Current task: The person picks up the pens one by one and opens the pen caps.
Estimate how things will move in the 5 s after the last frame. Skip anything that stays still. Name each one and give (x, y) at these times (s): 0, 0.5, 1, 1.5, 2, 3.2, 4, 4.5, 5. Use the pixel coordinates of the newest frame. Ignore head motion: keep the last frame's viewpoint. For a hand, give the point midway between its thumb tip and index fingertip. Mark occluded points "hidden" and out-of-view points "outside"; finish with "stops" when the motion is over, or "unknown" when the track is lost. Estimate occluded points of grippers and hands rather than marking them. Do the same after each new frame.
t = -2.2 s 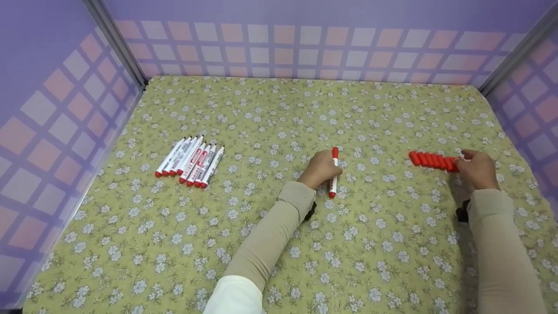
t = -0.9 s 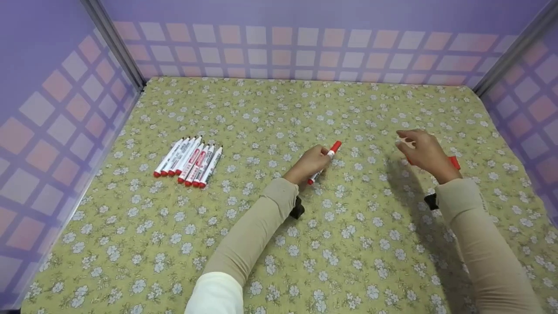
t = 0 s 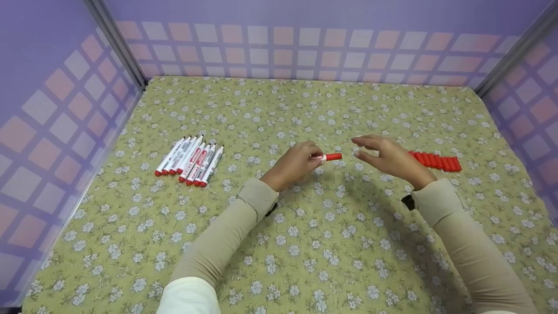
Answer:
white marker with red end: (308, 160) (301, 162) (300, 160) (299, 162) (298, 163) (298, 165) (296, 164) (296, 161) (281, 157)
red marker cap: (334, 157) (329, 162) (329, 162) (327, 164) (325, 164) (323, 166) (323, 164) (325, 161) (327, 161)
left hand: (322, 158) (319, 161) (318, 159) (317, 163) (317, 164) (316, 166) (315, 163) (307, 161) (292, 154)
right hand: (349, 145) (329, 155) (319, 162) (319, 166) (321, 166) (319, 166) (320, 163) stops

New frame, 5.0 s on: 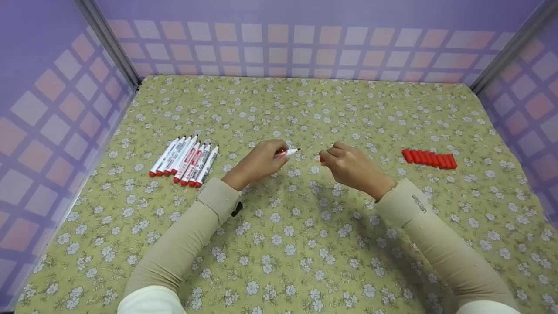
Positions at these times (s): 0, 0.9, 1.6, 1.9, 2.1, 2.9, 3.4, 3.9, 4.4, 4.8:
white marker with red end: (276, 156) (240, 149) (222, 161) (218, 162) (213, 164) stops
red marker cap: (323, 160) (323, 160) (322, 162) (322, 163) (321, 164) (323, 166) (323, 166) (326, 165) (339, 157) (357, 146)
left hand: (287, 153) (248, 141) (227, 143) (221, 146) (215, 150) (213, 152) (215, 152) (215, 145) (227, 142) (250, 145)
right hand: (318, 158) (317, 158) (318, 162) (318, 164) (317, 165) (318, 166) (318, 166) (321, 164) (334, 154) (352, 146)

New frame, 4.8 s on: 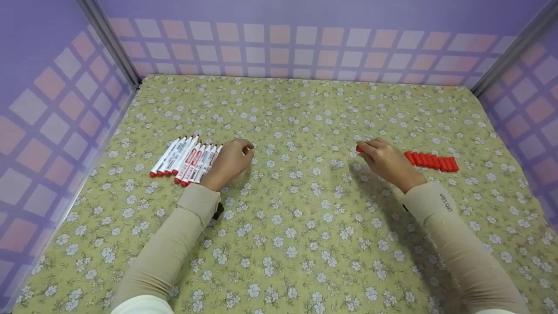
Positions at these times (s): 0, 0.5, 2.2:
red marker cap: (359, 148) (385, 141) (459, 159)
left hand: (252, 146) (280, 162) (317, 195)
right hand: (354, 148) (380, 140) (456, 155)

